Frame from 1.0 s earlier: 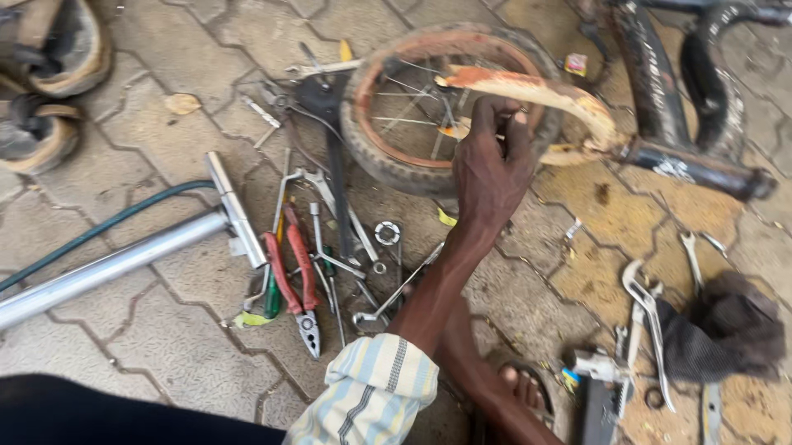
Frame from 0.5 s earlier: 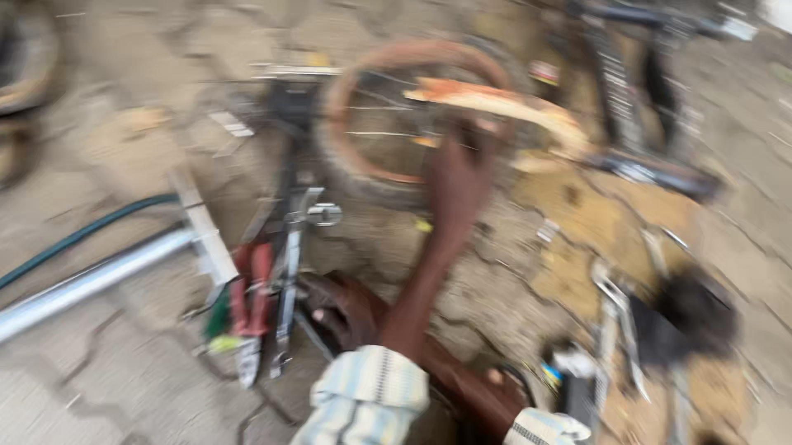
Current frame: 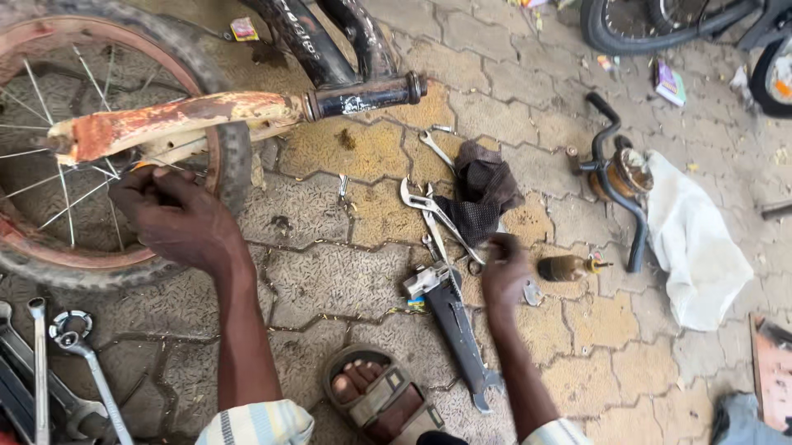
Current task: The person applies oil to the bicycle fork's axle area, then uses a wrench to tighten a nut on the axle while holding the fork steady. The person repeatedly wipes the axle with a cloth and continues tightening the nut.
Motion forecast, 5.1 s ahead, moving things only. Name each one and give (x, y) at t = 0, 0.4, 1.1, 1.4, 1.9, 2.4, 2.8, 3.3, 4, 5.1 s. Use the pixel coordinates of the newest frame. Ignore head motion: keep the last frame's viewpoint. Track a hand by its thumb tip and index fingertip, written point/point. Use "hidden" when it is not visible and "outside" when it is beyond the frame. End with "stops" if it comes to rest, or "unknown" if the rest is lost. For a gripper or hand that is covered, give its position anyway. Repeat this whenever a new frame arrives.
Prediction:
flat steel spanner with yellow mark: (526, 284) (501, 247) (491, 293) (345, 322) (194, 385) (150, 401) (161, 400) (211, 291) (254, 271) (246, 212)
left hand: (155, 173)/(158, 174) (124, 167)/(138, 171) (195, 206)/(181, 203) (185, 200)/(178, 202) (150, 210)/(149, 209) (174, 209)/(162, 205) (199, 210)/(183, 207) (184, 206)/(177, 213) outside (427, 118)/(416, 110)
right hand: (500, 249)/(496, 241) (509, 279)/(521, 267) (480, 306)/(486, 303) (412, 356)/(411, 342) (294, 336)/(297, 318) (249, 346)/(244, 325) (290, 324)/(272, 328) (259, 329)/(272, 320) (259, 335)/(271, 321) (431, 246)/(458, 210)

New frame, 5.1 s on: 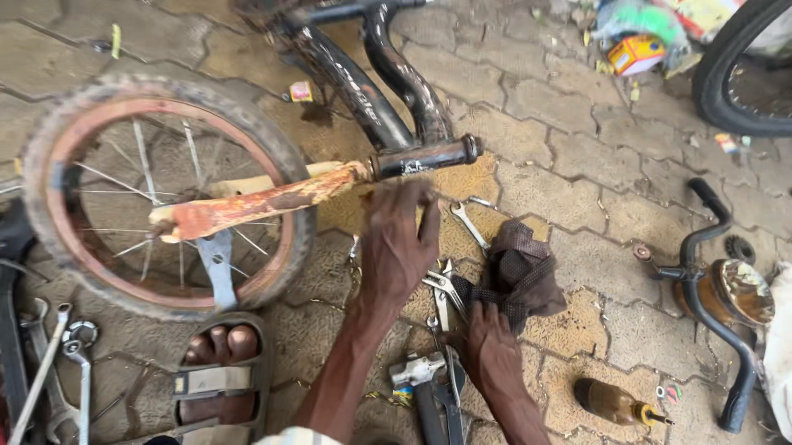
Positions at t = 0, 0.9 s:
silver slip-joint pliers: (449, 297) (498, 334)
left hand: (434, 203)/(427, 192) (435, 183)/(438, 146)
right hand: (442, 332)/(481, 297) (491, 343)/(478, 326)

